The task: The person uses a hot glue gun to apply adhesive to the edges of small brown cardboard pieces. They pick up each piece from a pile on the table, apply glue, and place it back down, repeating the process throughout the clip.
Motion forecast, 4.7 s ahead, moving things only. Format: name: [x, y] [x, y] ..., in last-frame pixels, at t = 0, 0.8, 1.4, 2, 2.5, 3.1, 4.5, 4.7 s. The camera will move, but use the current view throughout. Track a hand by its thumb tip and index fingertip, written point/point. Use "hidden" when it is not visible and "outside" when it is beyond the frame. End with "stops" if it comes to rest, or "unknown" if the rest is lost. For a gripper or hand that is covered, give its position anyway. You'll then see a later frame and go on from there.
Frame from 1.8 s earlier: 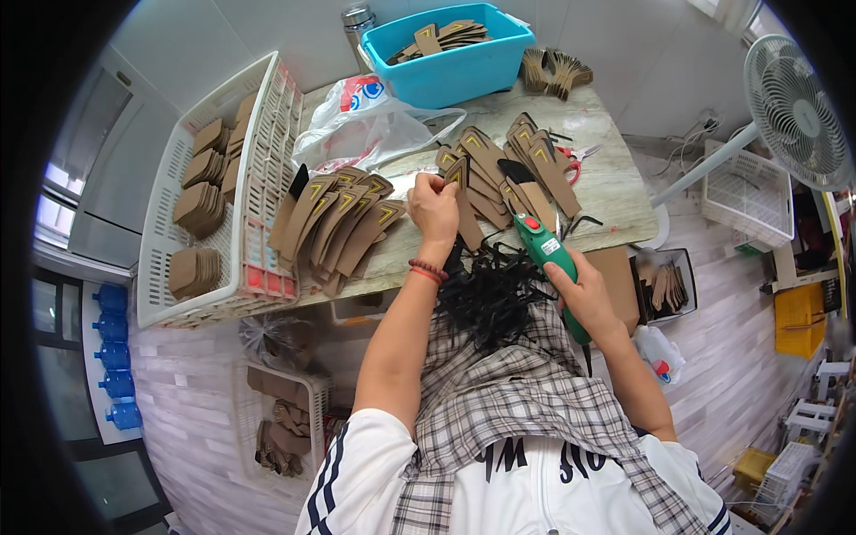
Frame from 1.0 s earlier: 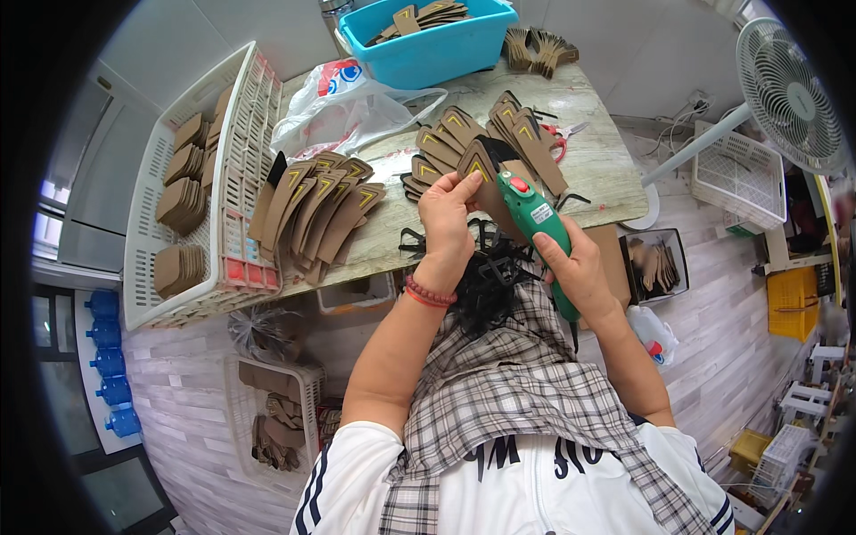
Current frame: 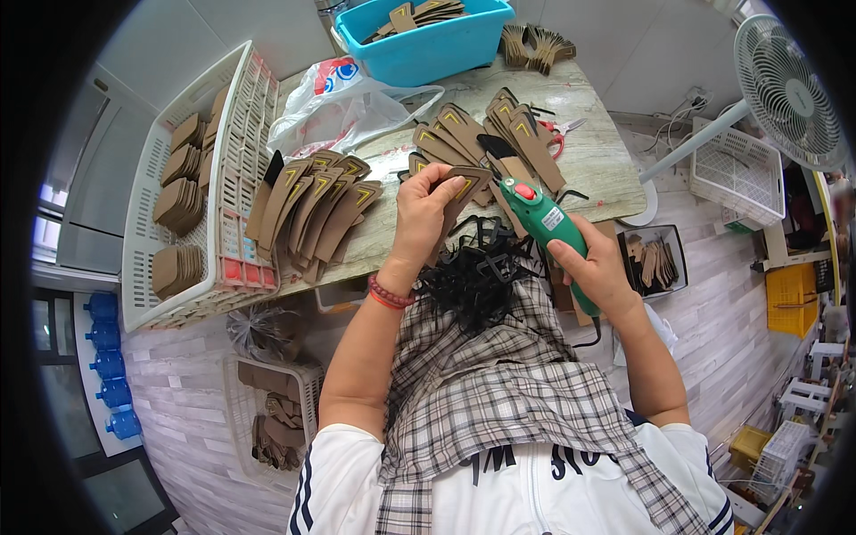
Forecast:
green electric hand tool: [547, 222] [538, 229] [538, 235] [517, 215] [526, 214] [537, 210] [552, 228] [543, 232]
brown piece with yellow mark: [456, 198] [455, 214] [279, 199] [279, 199] [279, 199] [279, 199] hidden hidden
brown piece with yellow mark: hidden hidden [447, 169] [421, 182] [471, 178] [474, 214] [237, 232] [272, 207]
left hand: [459, 180]/[464, 180] [467, 201]/[465, 203] [399, 165]/[383, 165] [402, 153]/[398, 148] [450, 160]/[446, 162] [460, 182]/[462, 179] [283, 167]/[275, 159] [403, 160]/[394, 162]
right hand: [550, 246]/[552, 228] [545, 258]/[548, 226] [542, 255]/[546, 240] [518, 241]/[528, 218] [525, 237]/[531, 217] [535, 235]/[541, 214] [554, 251]/[557, 231] [545, 252]/[547, 234]

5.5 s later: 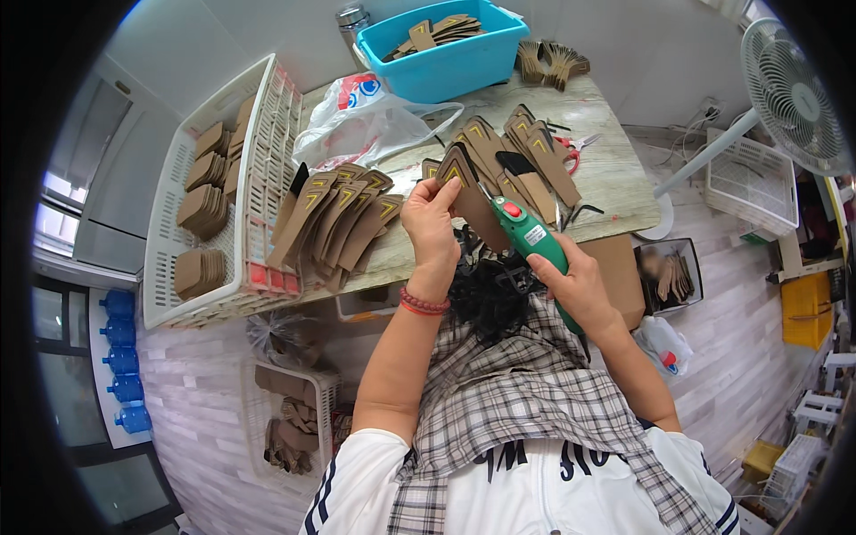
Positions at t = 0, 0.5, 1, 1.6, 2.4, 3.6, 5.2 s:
green electric hand tool: [532, 237] [546, 228] [556, 228] [558, 236] [538, 240] [541, 225] [554, 233]
brown piece with yellow mark: [472, 202] [503, 210] [489, 229] [470, 207] [466, 235] [301, 210] [301, 210]
brown piece with yellow mark: hidden hidden hidden hidden [461, 180] [470, 180] [477, 239]
left hand: [454, 179]/[451, 179] [488, 189]/[486, 192] [485, 196]/[485, 193] [471, 190]/[473, 190] [477, 221]/[474, 221] [443, 159]/[437, 151] [483, 195]/[483, 187]
right hand: [532, 261]/[541, 241] [544, 252]/[551, 233] [555, 253]/[561, 232] [559, 261]/[563, 236] [543, 268]/[547, 233] [540, 249]/[550, 227] [554, 258]/[559, 234]

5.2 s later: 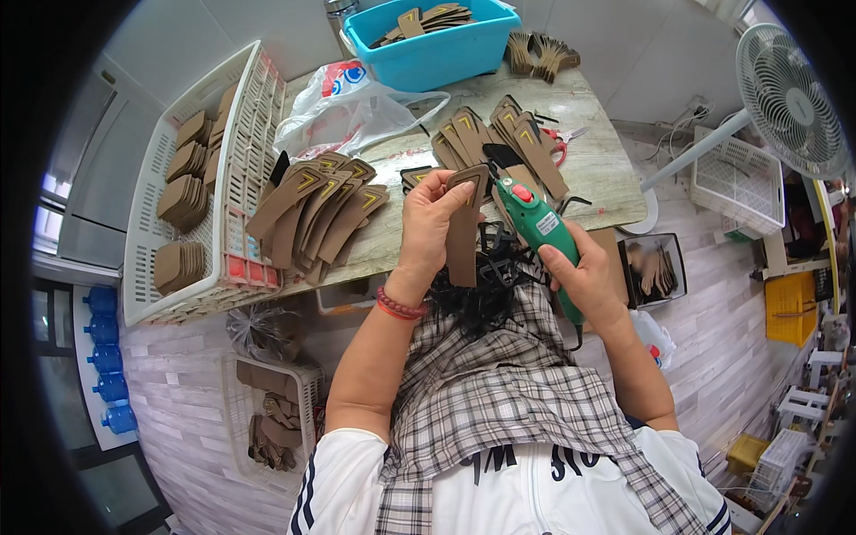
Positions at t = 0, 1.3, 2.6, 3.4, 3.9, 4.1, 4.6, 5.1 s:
green electric hand tool: [542, 225] [511, 237] [516, 220] [527, 217] [536, 219] [539, 224] [541, 233] [541, 240]
brown piece with yellow mark: [463, 230] [424, 253] [290, 208] stops
brown piece with yellow mark: hidden [457, 168] [433, 179] [482, 199] [466, 224] [455, 225] [444, 211] [442, 219]
left hand: [469, 185]/[469, 177] [461, 222]/[459, 217] [404, 150]/[397, 144] [466, 173]/[462, 169] [467, 183]/[465, 180] [461, 181]/[460, 178] [457, 191]/[454, 187] [458, 199]/[455, 196]
right hand: [541, 250]/[546, 226] [521, 265]/[523, 231] [516, 246]/[525, 221] [526, 241]/[533, 221] [535, 245]/[541, 222] [538, 251]/[545, 225] [544, 263]/[550, 227] [548, 269]/[550, 228]

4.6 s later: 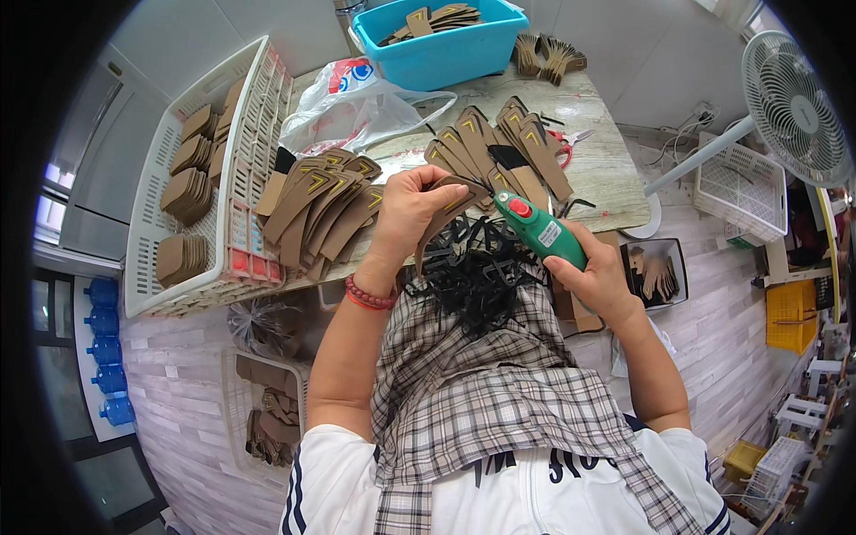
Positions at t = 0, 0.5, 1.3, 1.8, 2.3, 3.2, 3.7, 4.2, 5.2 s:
green electric hand tool: [544, 234] [545, 240] [534, 230] [544, 251] [525, 249] [520, 283] [518, 286] [507, 281] [537, 259]
brown piece with yellow mark: [448, 210] [446, 217] [390, 212] [310, 163] [398, 250] [426, 262] [428, 268] [424, 280] [291, 207]
left hand: [462, 190]/[459, 186] [463, 199]/[459, 195] [406, 192]/[405, 190] [308, 149]/[305, 146] [418, 215]/[414, 204] [445, 247]/[441, 245] [450, 256]/[445, 250] [456, 269]/[450, 260] [432, 158]/[425, 160]
right hand: [547, 264]/[553, 228] [550, 270]/[554, 229] [537, 258]/[542, 226] [547, 275]/[554, 250] [528, 277]/[536, 243] [525, 310]/[531, 277] [525, 314]/[531, 279] [514, 309]/[519, 273] [537, 281]/[542, 262]

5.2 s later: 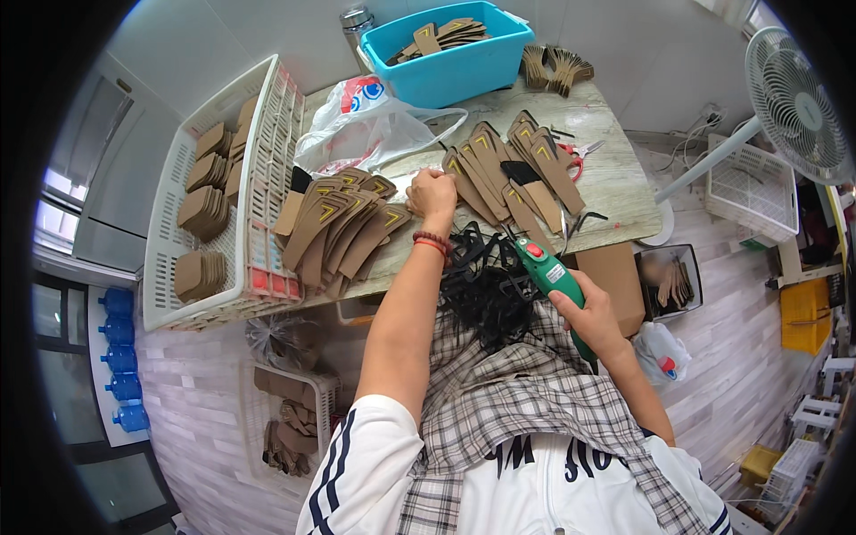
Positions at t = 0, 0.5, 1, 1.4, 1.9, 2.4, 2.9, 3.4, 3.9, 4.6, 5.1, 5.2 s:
green electric hand tool: [551, 274] [537, 240] [554, 238] [562, 234] [566, 243] [564, 255] [548, 257] [564, 258] [553, 264] [542, 232] [551, 230] [554, 229]
brown piece with yellow mark: [469, 191] [473, 202] [509, 211] [526, 239] [491, 230] [475, 224] [476, 245] [307, 209] stops
brown piece with yellow mark: hidden hidden hidden hidden hidden hidden hidden [481, 193] [481, 193] [485, 192] [505, 204] [510, 211]
left hand: [447, 175]/[440, 177] [457, 180]/[453, 179] [498, 194]/[492, 193] [510, 213]/[509, 211] [486, 204]/[491, 200] [477, 206]/[481, 204] [484, 230]/[487, 229] [396, 180]/[379, 172] [446, 187]/[433, 176] [461, 168]/[454, 166] [484, 181]/[481, 181] [490, 184]/[487, 184]
right hand: [551, 296]/[556, 277] [538, 266]/[546, 246] [553, 260]/[558, 242] [559, 260]/[565, 238] [563, 270]/[569, 244] [565, 282]/[572, 250] [557, 283]/[560, 249] [565, 278]/[568, 258] [555, 287]/[560, 267] [542, 257]/[550, 235] [550, 255]/[557, 237] [552, 254]/[558, 236]

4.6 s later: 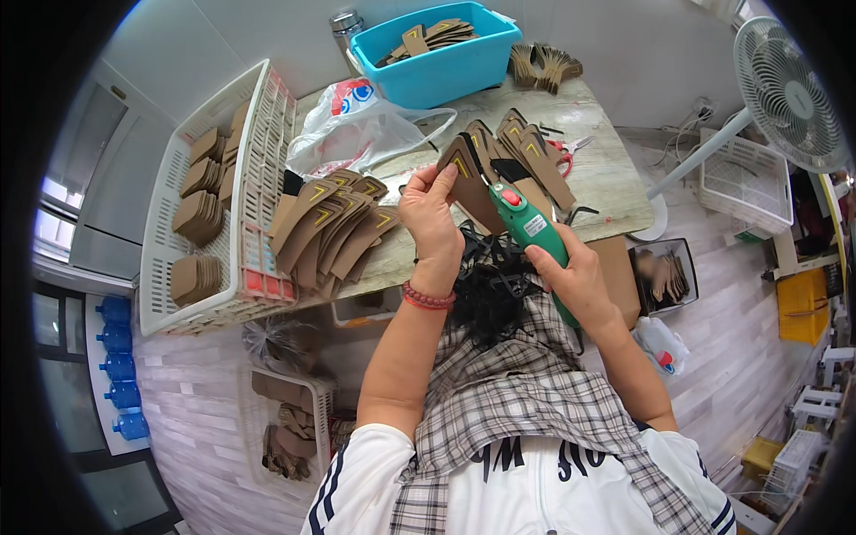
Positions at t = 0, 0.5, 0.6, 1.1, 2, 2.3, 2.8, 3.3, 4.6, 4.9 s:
green electric hand tool: [531, 227] [540, 225] [542, 224] [551, 228] [555, 244] [558, 251] [532, 241] [542, 238] [560, 240] [562, 245]
brown piece with yellow mark: [472, 189] [493, 200] [498, 207] [488, 233] [289, 220] stops
brown piece with yellow mark: hidden [442, 181] [442, 181] [442, 181] [442, 181] [470, 220] [457, 216] [493, 206] [475, 217] [472, 214]
left hand: [449, 166]/[441, 165] [472, 178]/[469, 179] [477, 181]/[475, 181] [477, 193]/[475, 190] [408, 168]/[392, 170] [457, 181]/[423, 173] [438, 186]/[437, 184] [478, 188]/[471, 189] [474, 196]/[478, 195] [471, 198]/[474, 198]
right hand: [531, 252]/[539, 230] [539, 250]/[546, 232] [540, 248]/[547, 231] [549, 253]/[557, 231] [556, 266]/[560, 247] [557, 272]/[562, 253] [533, 265]/[541, 245] [542, 260]/[546, 242] [561, 267]/[568, 240] [564, 273]/[569, 243]

